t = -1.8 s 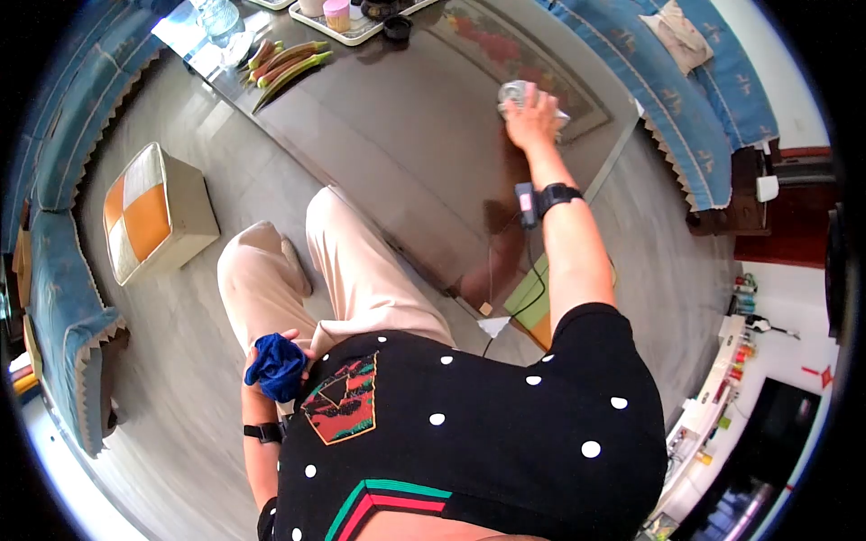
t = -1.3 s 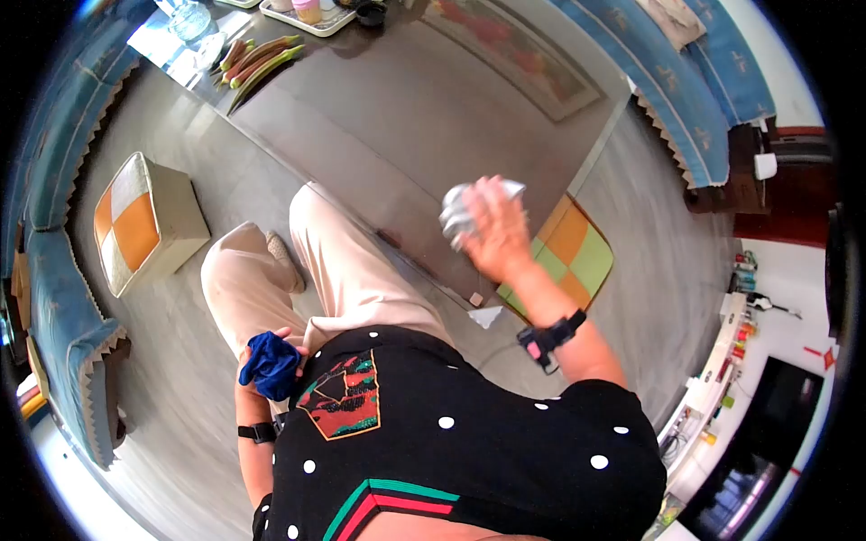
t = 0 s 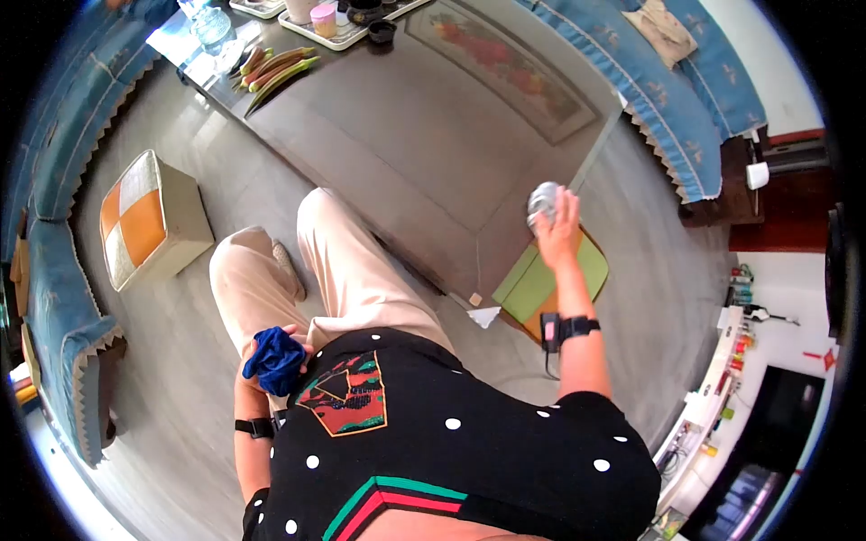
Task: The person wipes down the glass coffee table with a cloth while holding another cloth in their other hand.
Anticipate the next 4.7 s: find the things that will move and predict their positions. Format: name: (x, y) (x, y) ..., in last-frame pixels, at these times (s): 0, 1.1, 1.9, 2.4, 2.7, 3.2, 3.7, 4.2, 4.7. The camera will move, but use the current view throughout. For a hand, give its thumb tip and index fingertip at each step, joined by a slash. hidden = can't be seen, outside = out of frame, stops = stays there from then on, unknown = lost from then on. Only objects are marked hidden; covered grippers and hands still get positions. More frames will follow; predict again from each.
light grey cloth: (545, 207) (357, 189) (376, 88) (343, 127) (447, 94) (385, 190) (426, 223) (458, 96) (500, 202)
dark blue cloth: (276, 360) (266, 369) (260, 372) stops
left hand: (251, 338)/(295, 327) (238, 350)/(284, 337) (232, 351)/(279, 338) (225, 359)/(273, 342) (226, 357)/(274, 344) (232, 358)/(277, 345) (232, 353)/(277, 342) stops
right hand: (537, 213)/(562, 188) (353, 223)/(344, 176) (355, 97)/(375, 66) (334, 148)/(336, 110) (425, 97)/(451, 74) (377, 220)/(375, 172) (413, 256)/(417, 207) (439, 104)/(457, 77) (482, 217)/(506, 182)

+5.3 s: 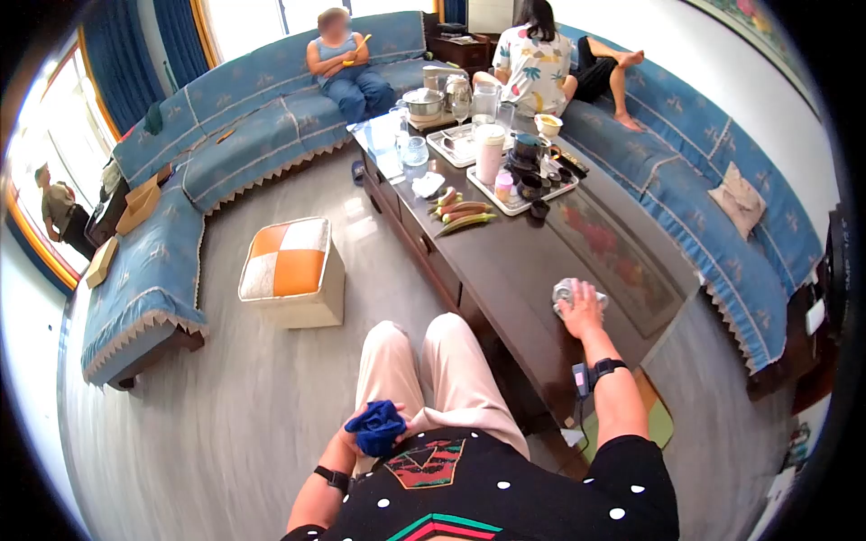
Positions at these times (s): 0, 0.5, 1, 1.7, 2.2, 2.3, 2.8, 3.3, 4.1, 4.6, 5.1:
light grey cloth: (574, 295) (613, 337) (557, 337) (648, 303) (600, 363) (586, 364) (617, 288) (649, 338) (652, 301) (672, 302) (617, 361)
dark blue cloth: (377, 427) (349, 438) (370, 445) (406, 396) (426, 390) (430, 388) (414, 398) (406, 399) stops
left hand: (365, 401)/(405, 407) (333, 413)/(376, 412) (360, 424)/(394, 432) (399, 379)/(419, 393) (432, 367)/(449, 383) (426, 369)/(444, 385) (416, 372)/(434, 388) (404, 372)/(424, 385) stops
right hand: (561, 303)/(577, 280) (602, 337)/(624, 321) (542, 355)/(554, 320) (634, 305)/(651, 291) (575, 377)/(594, 351) (567, 376)/(584, 346) (605, 292)/(620, 275) (639, 342)/(659, 329) (641, 304)/(657, 289) (665, 298)/(681, 295) (603, 368)/(627, 348)

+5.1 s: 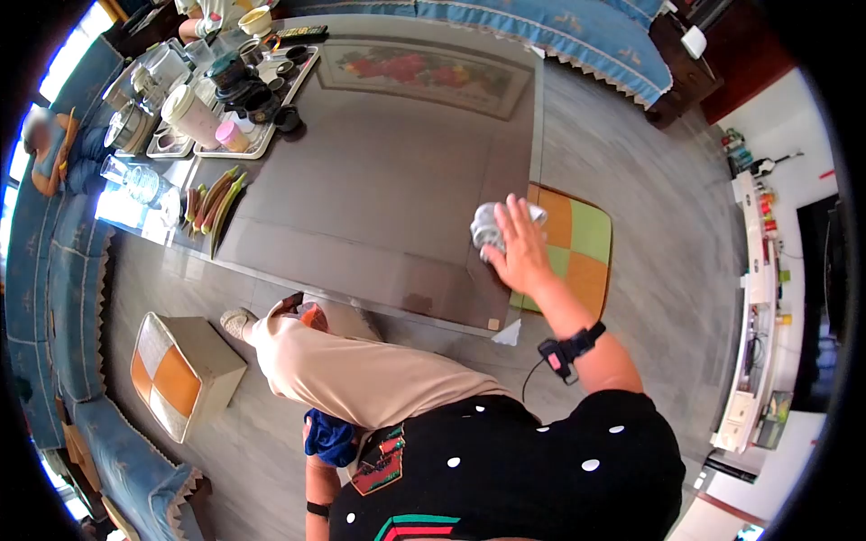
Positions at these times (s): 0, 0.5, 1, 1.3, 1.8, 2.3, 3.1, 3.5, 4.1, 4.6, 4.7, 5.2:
light grey cloth: (499, 227) (508, 138) (548, 100) (549, 133) (536, 234) (496, 247) (489, 107) (404, 284) (487, 91) (366, 246) (367, 275) (484, 100)
right hand: (488, 245)/(501, 204) (508, 144)/(514, 125) (534, 98)/(548, 106) (538, 126)/(536, 132) (527, 224)/(529, 224) (497, 274)/(509, 220) (479, 119)/(500, 96) (411, 310)/(392, 265) (474, 93)/(497, 77) (372, 274)/(357, 229) (376, 303)/(353, 260) (470, 104)/(489, 85)

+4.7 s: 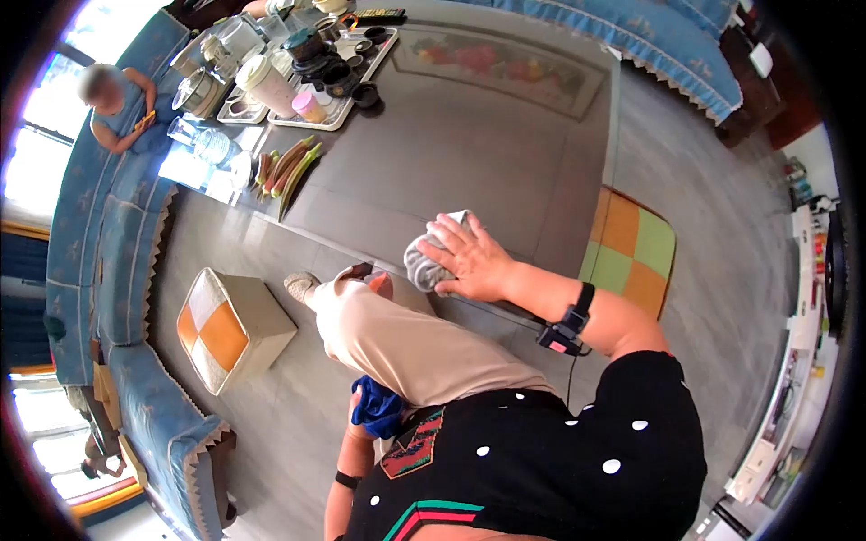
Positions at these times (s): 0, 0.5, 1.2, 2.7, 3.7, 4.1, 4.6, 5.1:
light grey cloth: (436, 253) (561, 96) (434, 240) (576, 107) (411, 94) (433, 208) (434, 100) (341, 170)
right hand: (441, 282)/(424, 237) (548, 98)/(567, 81) (439, 263)/(427, 219) (565, 112)/(588, 97) (400, 109)/(401, 83) (447, 228)/(424, 195) (420, 108)/(429, 87) (332, 194)/(326, 166)

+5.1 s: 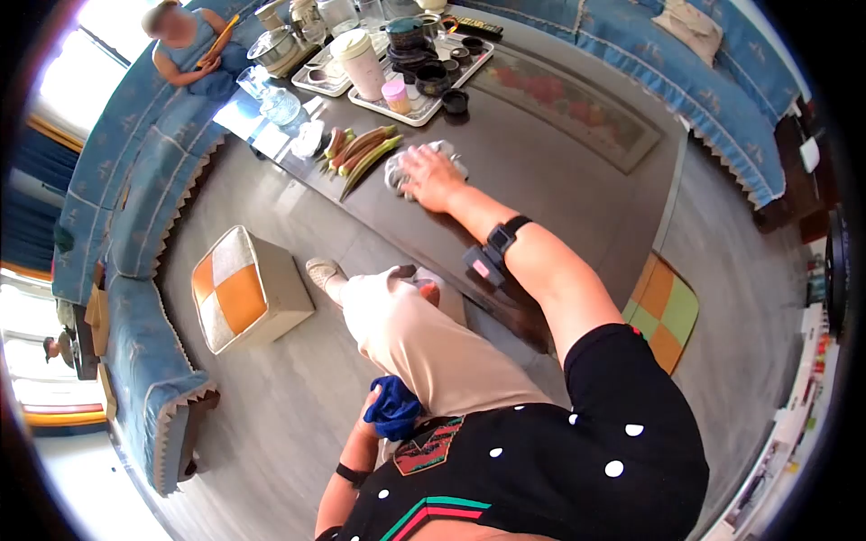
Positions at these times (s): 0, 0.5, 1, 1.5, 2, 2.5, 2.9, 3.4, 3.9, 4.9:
light grey cloth: (419, 168) (512, 151) (469, 128) (627, 183) (535, 279) (428, 161) (388, 204) (543, 312) (455, 246) (551, 315)
right hand: (405, 188)/(404, 159) (498, 162)/(500, 139) (460, 133)/(457, 120) (615, 188)/(628, 170) (535, 302)/(526, 269) (415, 177)/(415, 149) (376, 227)/(371, 195) (546, 336)/(531, 309) (456, 265)/(436, 246) (562, 328)/(542, 315)

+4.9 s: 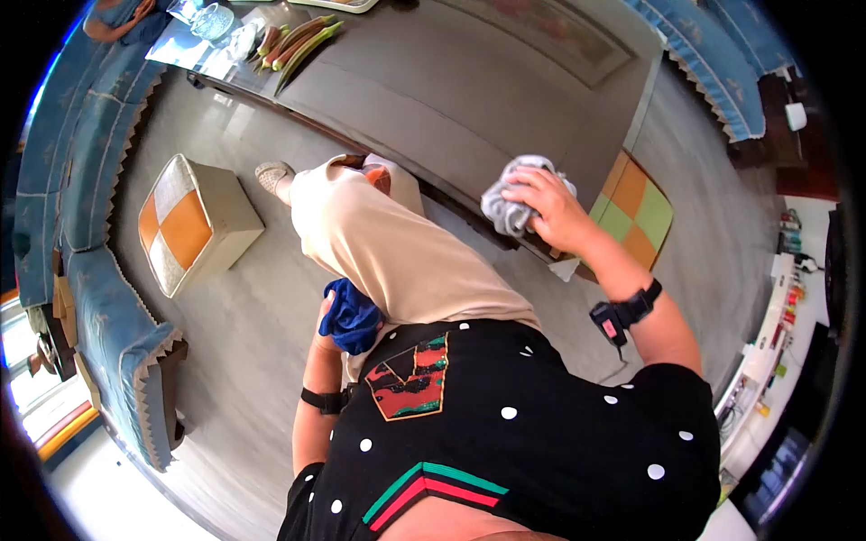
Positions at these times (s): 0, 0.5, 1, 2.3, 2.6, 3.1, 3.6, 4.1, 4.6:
light grey cloth: (521, 195) (427, 52) (529, 187) (570, 156) (618, 82) (449, 59) (535, 143) (596, 48) (407, 56)
right hand: (534, 210)/(511, 194) (419, 64)/(410, 46) (534, 205)/(521, 181) (573, 170)/(570, 142) (616, 88)/(623, 69) (450, 74)/(436, 48) (545, 162)/(532, 130) (587, 46)/(593, 32) (407, 75)/(393, 47)

